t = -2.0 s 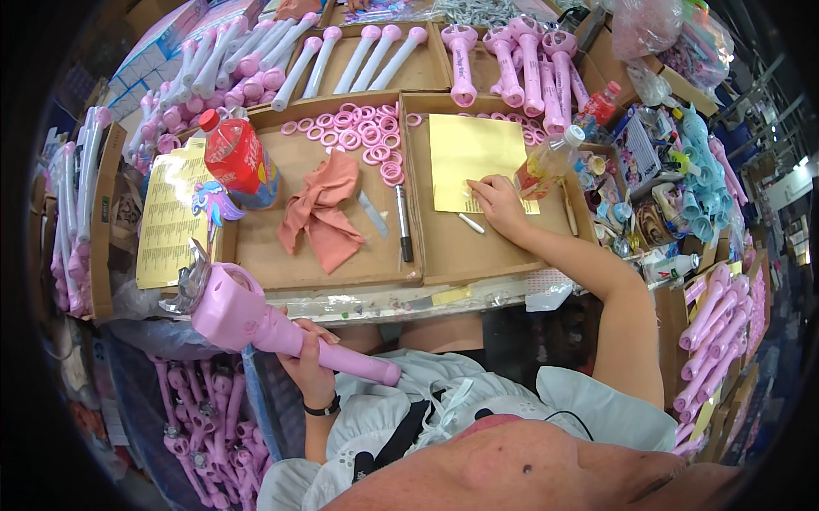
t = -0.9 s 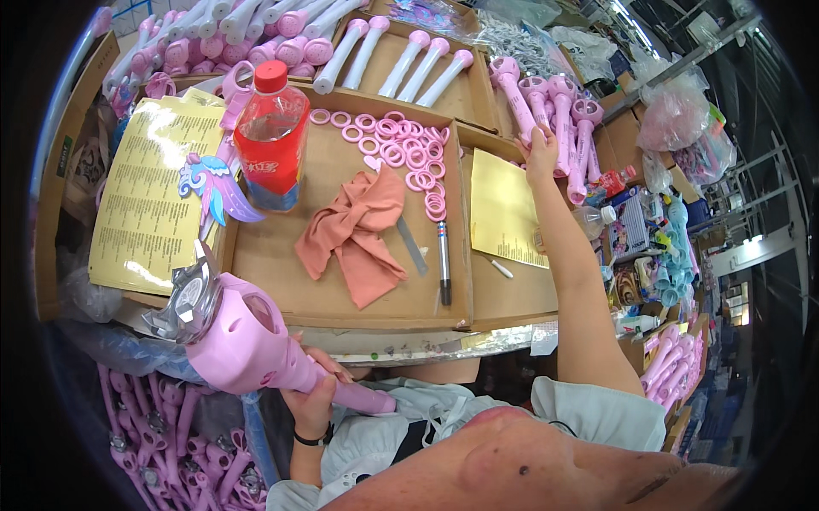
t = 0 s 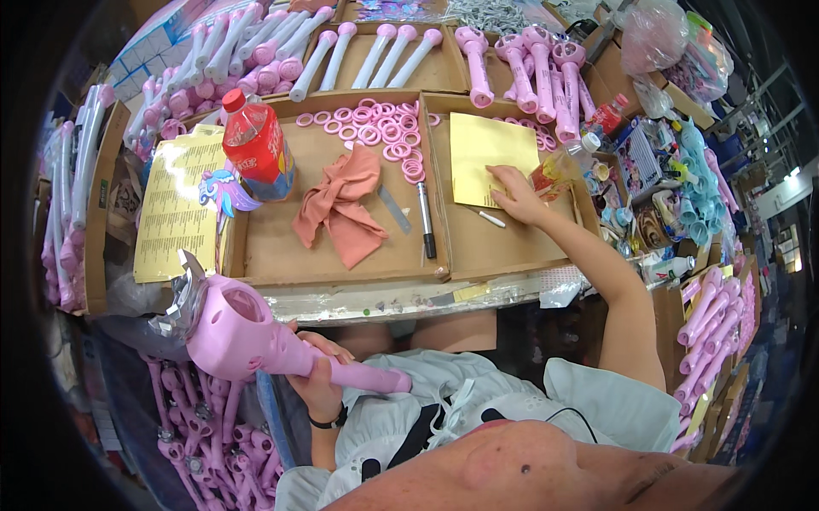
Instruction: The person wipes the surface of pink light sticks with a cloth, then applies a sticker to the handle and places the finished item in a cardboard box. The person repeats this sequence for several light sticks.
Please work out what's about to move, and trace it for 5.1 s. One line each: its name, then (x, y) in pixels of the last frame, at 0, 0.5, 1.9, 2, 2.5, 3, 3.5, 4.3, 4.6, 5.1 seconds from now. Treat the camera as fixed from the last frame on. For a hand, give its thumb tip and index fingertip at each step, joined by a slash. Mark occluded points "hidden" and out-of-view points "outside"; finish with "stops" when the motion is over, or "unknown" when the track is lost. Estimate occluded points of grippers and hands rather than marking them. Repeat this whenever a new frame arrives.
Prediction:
pink light stick with silver crown: (289, 351) (302, 359) (306, 355) (306, 355) (307, 357) (310, 357) (271, 369) (302, 357) (300, 359) hidden
clear sticker with black text: hidden hidden hidden hidden (492, 196) (494, 184) (482, 176) (377, 306) stops
left hand: (324, 358)/(288, 317) (338, 363)/(298, 322) (343, 360)/(306, 320) (343, 360)/(306, 320) (344, 361)/(306, 320) (346, 360)/(309, 319) (281, 395)/(245, 322) (331, 356)/(278, 300) (334, 357)/(281, 302) unknown
right hand: (494, 191)/(489, 172) (489, 192)/(483, 184) (480, 205)/(492, 193) (480, 205)/(491, 193) (489, 199)/(488, 179) (496, 185)/(489, 176) (502, 176)/(493, 170) (397, 295)/(387, 284) stops

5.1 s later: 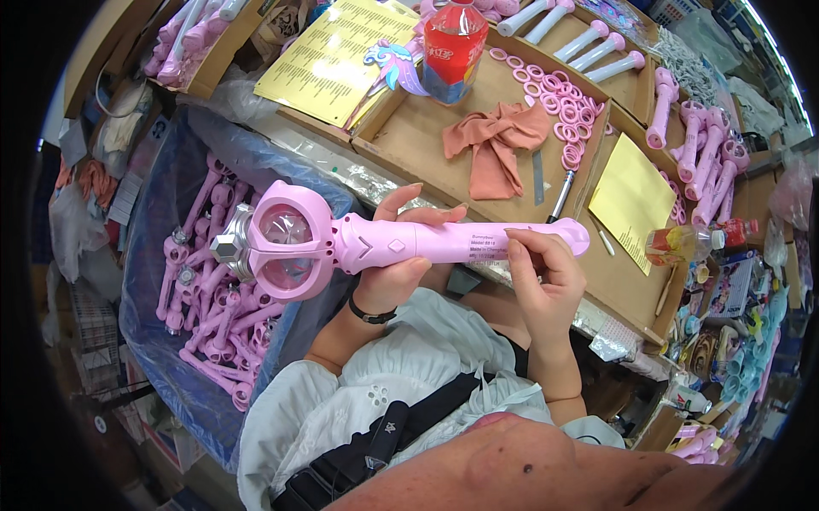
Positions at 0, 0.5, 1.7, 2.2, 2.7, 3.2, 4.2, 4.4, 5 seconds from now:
pink light stick with silver crown: hidden hidden (383, 223) (480, 107) (496, 123) (479, 138) hidden hidden hidden
clear sticker with black text: (488, 247) (487, 248) (479, 256) (491, 236) (502, 216) hidden hidden hidden hidden
right hand: (512, 246)/(513, 232) (511, 247)/(512, 235) (521, 276)/(536, 235) (469, 243)/(497, 220) (462, 283)/(468, 250) (452, 294)/(459, 260) (683, 133)/(678, 136) (677, 121)/(670, 124) (622, 193)/(610, 168)

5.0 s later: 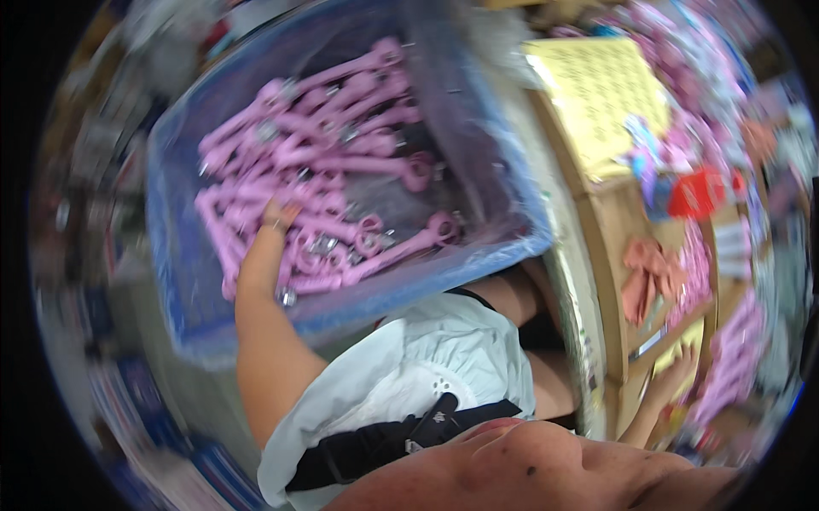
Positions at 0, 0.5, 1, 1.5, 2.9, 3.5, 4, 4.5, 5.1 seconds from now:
pink light stick with silver crown: hidden hidden (240, 163) (660, 293) (602, 276) (596, 273) (596, 299) (578, 337) (567, 324)
salmon wiping cloth: (650, 275) (652, 277) (722, 294) (676, 365) (594, 332) (534, 383) (611, 337) (652, 321) (616, 326)
left hand: (273, 190)/(289, 198) (271, 193)/(262, 179) (279, 217)/(277, 177) (574, 363)/(594, 329) (602, 230)/(625, 211) (590, 203)/(634, 230) (624, 269)/(622, 270) (607, 333)/(607, 301) (594, 279)/(603, 312)
right hand: (677, 364)/(685, 343) (653, 299)/(665, 286) (743, 323)/(753, 318) (690, 368)/(696, 342) (558, 347)/(583, 329) (545, 367)/(542, 336) (612, 346)/(641, 325) (668, 326)/(670, 289) (623, 321)/(654, 304)

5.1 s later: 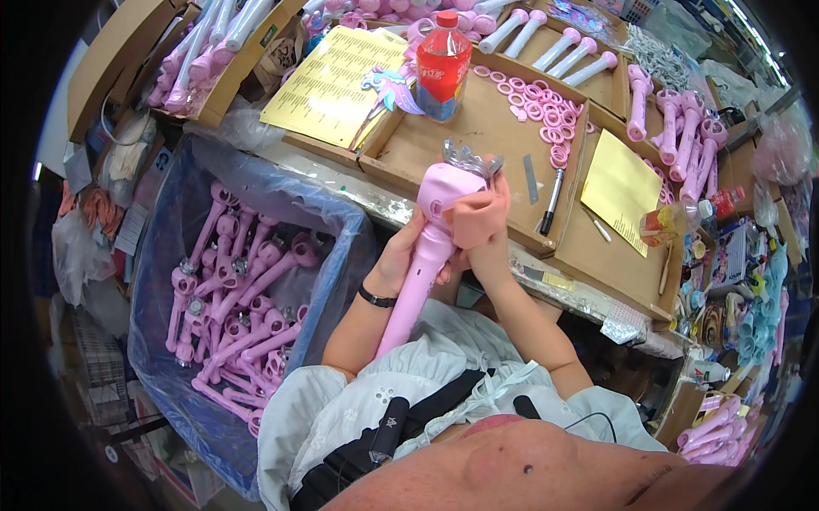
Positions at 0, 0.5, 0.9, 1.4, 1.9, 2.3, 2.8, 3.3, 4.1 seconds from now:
pink light stick with silver crown: (430, 255) (435, 266) (445, 261) (440, 261) (442, 263) (443, 272) (404, 252) (408, 255) (432, 258)
salmon wiping cloth: (479, 217) (497, 199) (497, 204) (501, 233) (513, 233) (516, 226) (481, 233) (495, 223) (493, 219)
left hand: (410, 207)/(454, 219) (417, 219)/(462, 242) (462, 251)/(432, 204) (433, 235)/(466, 226) (444, 243)/(463, 227) (460, 263)/(455, 218) (386, 211)/(431, 236) (384, 214)/(432, 232) (417, 222)/(463, 230)
right hand: (460, 210)/(493, 168) (489, 183)/(473, 164) (490, 193)/(481, 178) (478, 209)/(490, 172) (480, 222)/(516, 164) (474, 205)/(473, 180) (481, 232)/(473, 205) (514, 233)/(502, 208) (479, 193)/(485, 154)

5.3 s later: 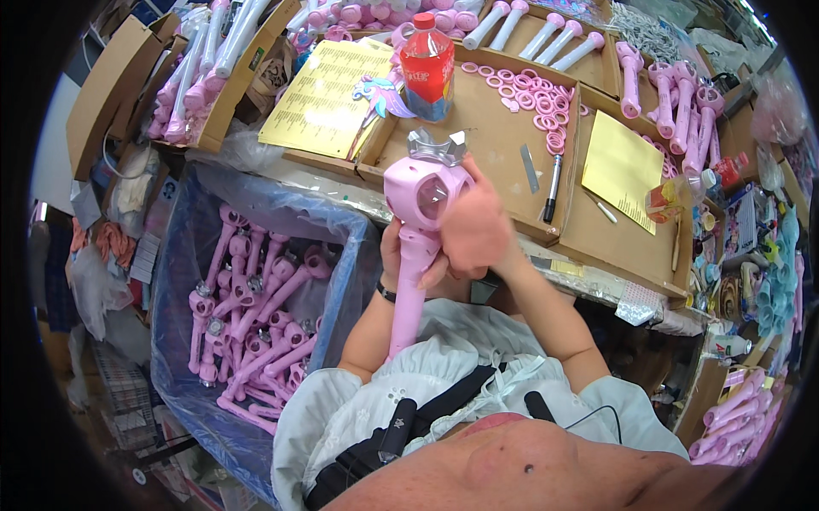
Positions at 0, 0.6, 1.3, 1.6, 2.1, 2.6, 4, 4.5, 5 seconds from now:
pink light stick with silver crown: (417, 253) (420, 234) (437, 265) (439, 266) (441, 239) (412, 228) (372, 249) (370, 252) (366, 254)
salmon wiping cloth: (475, 227) (482, 139) (482, 139) (482, 139) (482, 139) (482, 139) (501, 159) (502, 138) (470, 148)
left hand: (384, 217)/(441, 206) (404, 198)/(427, 190) (410, 212)/(473, 231) (421, 205)/(476, 224) (438, 176)/(485, 190) (398, 170)/(455, 182) (329, 235)/(391, 213) (330, 242)/(385, 215) (324, 252)/(384, 221)
right hand: (452, 206)/(458, 164) (474, 203)/(489, 160) (513, 252)/(517, 240) (553, 286)/(561, 274) (553, 288)/(558, 278) (567, 275)/(572, 262) (543, 153)/(545, 153) (539, 67)/(523, 66) (426, 128)/(425, 122)

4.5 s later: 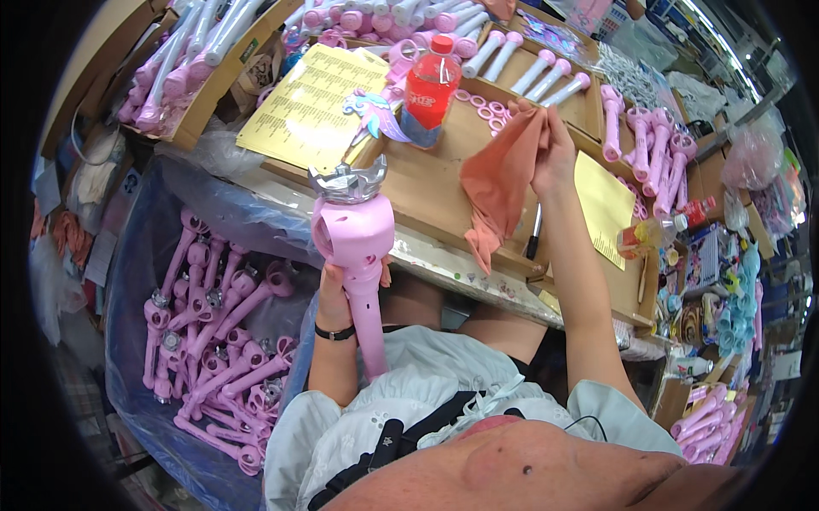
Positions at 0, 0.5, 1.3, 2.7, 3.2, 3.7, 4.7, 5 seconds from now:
pink light stick with silver crown: (362, 284) (358, 286) (354, 282) (423, 274) stops
salmon wiping cloth: (503, 176) (464, 181) (458, 153) (461, 206) (462, 204) (460, 205) (449, 198) (456, 194)
plastic bottle with red label: (430, 93) (430, 93) (454, 96) (406, 118) stops
left hand: (322, 272)/(375, 244) (315, 283)/(374, 250) (319, 277)/(372, 247) (408, 215)/(456, 225) (409, 213)/(457, 218) stops
right hand: (544, 110)/(527, 105) (416, 153)/(415, 147) (503, 66)/(506, 63) (467, 248)/(465, 222) (471, 242)/(467, 224) (477, 236)/(468, 224) (476, 230)/(470, 218) (470, 243)/(473, 208)

